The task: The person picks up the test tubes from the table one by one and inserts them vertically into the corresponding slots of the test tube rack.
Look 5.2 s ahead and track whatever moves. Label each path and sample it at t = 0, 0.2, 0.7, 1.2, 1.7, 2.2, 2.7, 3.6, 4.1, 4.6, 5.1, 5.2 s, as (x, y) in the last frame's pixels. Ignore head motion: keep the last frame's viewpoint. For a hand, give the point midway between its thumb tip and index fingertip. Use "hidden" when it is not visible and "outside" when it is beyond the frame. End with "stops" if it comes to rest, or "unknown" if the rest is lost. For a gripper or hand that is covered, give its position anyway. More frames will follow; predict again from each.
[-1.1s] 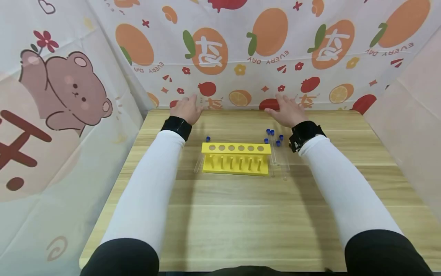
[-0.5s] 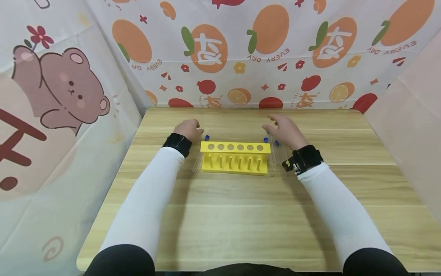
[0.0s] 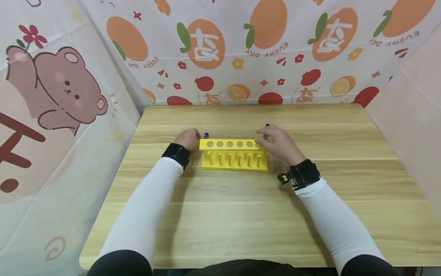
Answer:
clear test tube with blue cap: (200, 151) (200, 151) (199, 151) (199, 149) (194, 141) (183, 137) (177, 113) (200, 124) (205, 137) (206, 141) stops
left hand: (188, 139) (188, 141) (188, 142) (187, 140) (182, 130) (170, 127) (165, 112) (189, 124) (196, 133) (197, 135) (198, 138) (199, 138)
right hand: (244, 137) (242, 142) stops

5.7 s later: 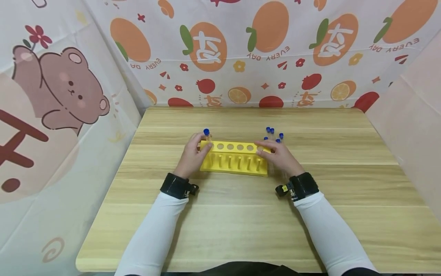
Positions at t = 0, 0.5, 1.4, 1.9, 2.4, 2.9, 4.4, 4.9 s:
clear test tube with blue cap: (283, 143) (283, 143) (283, 143) (283, 143) (283, 143) (286, 149) (294, 130) (276, 116)
right hand: (244, 147) (244, 147) (244, 147) (246, 142) (270, 138) (276, 149) (285, 123) (268, 113)

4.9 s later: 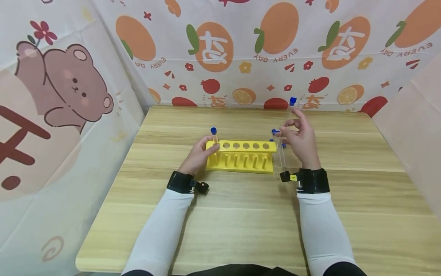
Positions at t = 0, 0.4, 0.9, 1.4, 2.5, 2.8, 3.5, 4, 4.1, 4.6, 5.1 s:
clear test tube with blue cap: (286, 121) (268, 116) (260, 114) (261, 119) (236, 125) (231, 131) (229, 137) (227, 140) (227, 140) (226, 147) (226, 147)
right hand: (275, 116) (255, 117) (250, 111) (250, 117) (225, 122) (218, 126) (216, 128) (215, 129) (214, 130) (211, 136) (212, 136)

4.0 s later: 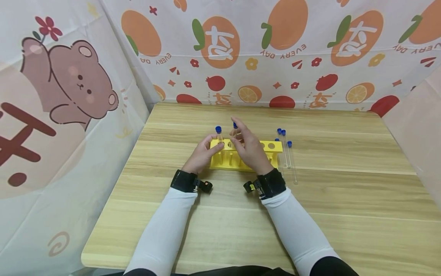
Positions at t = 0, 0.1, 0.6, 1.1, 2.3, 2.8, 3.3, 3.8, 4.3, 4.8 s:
clear test tube with blue cap: (233, 139) (233, 139) (231, 146) stops
right hand: (220, 128) (219, 129) (216, 135) (217, 135) (218, 137) (223, 136) (242, 140) (274, 141) (279, 154) (280, 156)

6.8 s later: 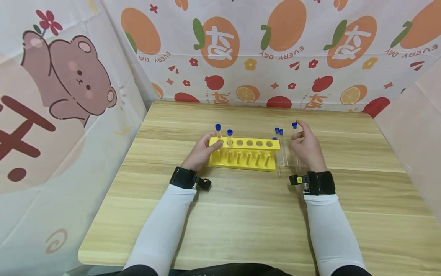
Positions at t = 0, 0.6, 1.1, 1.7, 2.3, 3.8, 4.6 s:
clear test tube with blue cap: (297, 146) (289, 143) (288, 138) (280, 132) (268, 127) (252, 116) (246, 121)
right hand: (285, 131) (278, 129) (276, 125) (268, 122) (255, 117) (241, 110) (235, 114)

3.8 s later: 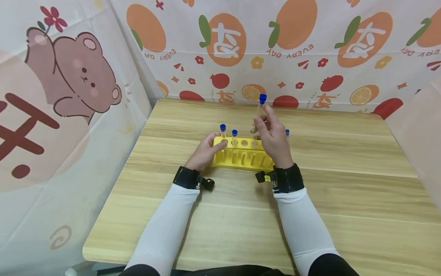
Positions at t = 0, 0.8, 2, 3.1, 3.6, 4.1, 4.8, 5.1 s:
clear test tube with blue cap: (258, 117) (252, 122) (247, 128) (246, 132) (246, 136) (244, 140) stops
right hand: (247, 110) (241, 114) (235, 122) (231, 127) (229, 131) (229, 136) stops

